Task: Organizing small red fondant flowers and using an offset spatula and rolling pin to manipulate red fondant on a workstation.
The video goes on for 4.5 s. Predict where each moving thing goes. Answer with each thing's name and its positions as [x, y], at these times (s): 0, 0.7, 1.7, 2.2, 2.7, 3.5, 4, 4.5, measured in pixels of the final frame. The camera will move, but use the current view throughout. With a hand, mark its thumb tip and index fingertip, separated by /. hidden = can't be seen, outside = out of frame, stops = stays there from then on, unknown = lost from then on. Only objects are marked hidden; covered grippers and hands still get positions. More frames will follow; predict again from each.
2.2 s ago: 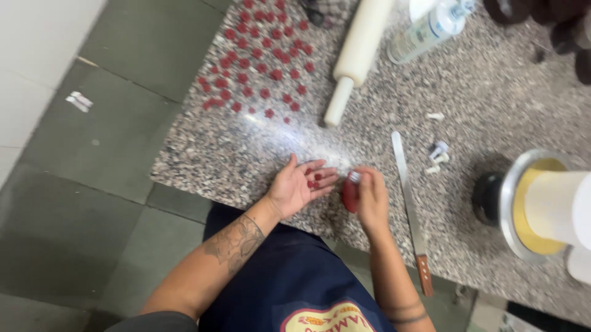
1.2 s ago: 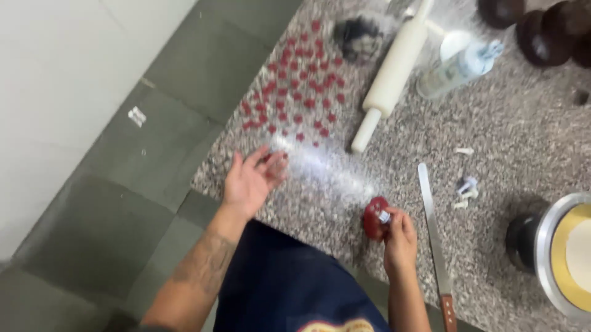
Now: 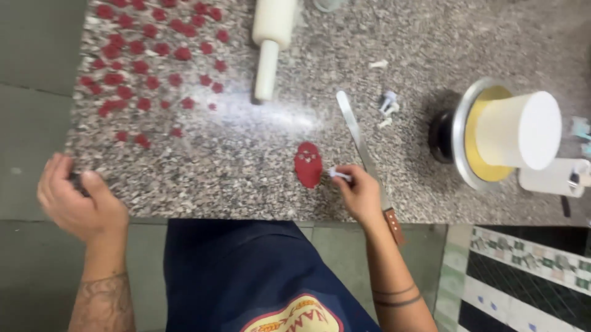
small white plunger cutter: [338, 174] [317, 169] [313, 200] [311, 197] [310, 195] [322, 189] [330, 185] [292, 197]
left hand: [88, 171]/[70, 159] [108, 171]/[78, 160] [283, 171]/[312, 186] [281, 169]/[309, 185] [274, 169]/[302, 185] [252, 163]/[282, 170] [263, 161]/[290, 172] [260, 164]/[293, 174]
right hand: [335, 177]/[339, 171] [317, 169]/[318, 165] [315, 198]/[314, 193] [311, 195]/[311, 195] [313, 196]/[306, 190] [311, 173]/[310, 169] [338, 183]/[330, 176] [296, 197]/[294, 192]

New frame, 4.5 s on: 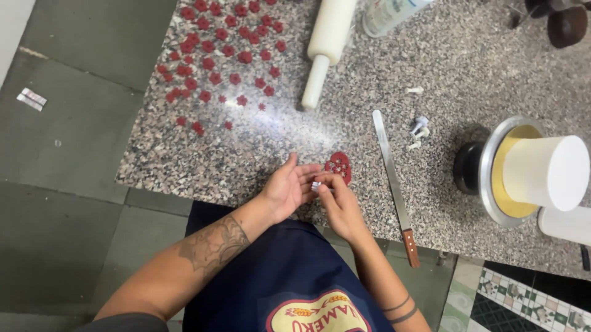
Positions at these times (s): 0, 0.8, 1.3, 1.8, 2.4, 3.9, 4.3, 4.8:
small white plunger cutter: [317, 186] [352, 179] [340, 173] [361, 176] [342, 184] [351, 180] [344, 182] [347, 177]
bunch of small red fondant flowers: hidden [302, 178] [293, 170] [294, 174] [317, 179] [309, 177] [290, 169] [291, 168]
left hand: [290, 152]/[319, 167] [284, 152]/[313, 166] [268, 148]/[299, 156] [270, 149]/[300, 158] [292, 152]/[325, 165] [287, 151]/[316, 162] [262, 147]/[292, 154] [264, 146]/[295, 152]
right hand: [321, 187]/[319, 182] [349, 182]/[351, 173] [339, 174]/[341, 169] [360, 178]/[364, 174] [349, 182]/[343, 177] [352, 183]/[353, 172] [342, 182]/[344, 177] [348, 180]/[351, 176]

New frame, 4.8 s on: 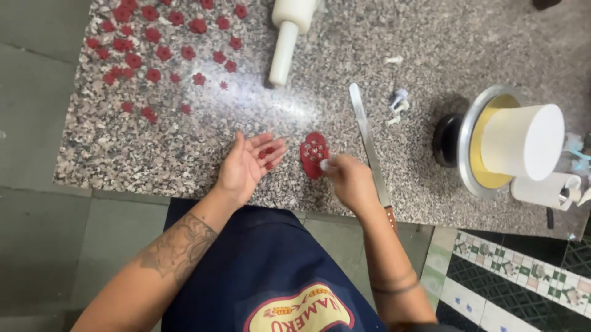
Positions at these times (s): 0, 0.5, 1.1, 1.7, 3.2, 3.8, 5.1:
small white plunger cutter: [326, 165] [317, 178] [300, 179] [280, 181] [313, 168] [310, 186] [343, 169]
bunch of small red fondant flowers: [266, 155] [277, 163] [284, 158] hidden [255, 155] [295, 169] [284, 167]
left hand: [236, 132]/[271, 138] [243, 134]/[279, 143] [242, 134]/[289, 140] [268, 143]/[297, 150] [234, 130]/[259, 130] [271, 136]/[308, 146] [249, 132]/[293, 140]
right hand: [327, 168]/[330, 163] [327, 178]/[317, 165] [282, 177]/[282, 172] [284, 180]/[283, 172] [318, 175]/[317, 168] [314, 184]/[310, 180] [341, 174]/[342, 161]

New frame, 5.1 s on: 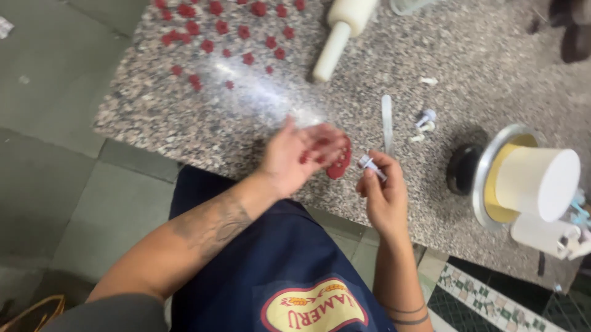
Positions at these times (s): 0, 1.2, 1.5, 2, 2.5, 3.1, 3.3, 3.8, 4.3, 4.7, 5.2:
small white plunger cutter: [371, 166] [390, 182] [364, 184] [324, 172] [312, 166] [294, 150] [290, 143] [340, 143] [394, 182] stops
bunch of small red fondant flowers: [314, 154] [299, 148] [314, 164] [310, 166] [306, 168] [207, 81] [210, 74] [255, 72] stops
left hand: [287, 114]/[328, 129] [278, 111]/[318, 124] [296, 125]/[335, 141] [296, 126]/[344, 148] [288, 125]/[332, 144] [161, 44]/[218, 41] [172, 32]/[225, 30] [239, 67]/[261, 58] [334, 177]/[333, 163] [309, 160]/[298, 135] [310, 164]/[305, 143]
right hand: [368, 170]/[370, 158] [384, 182]/[381, 180] [369, 180]/[356, 172] [316, 164]/[318, 160] [315, 159]/[316, 153] [296, 151]/[297, 140] [292, 148]/[293, 136] [290, 171]/[296, 147] [342, 190]/[371, 161] [352, 167]/[353, 153] [360, 176]/[354, 165]

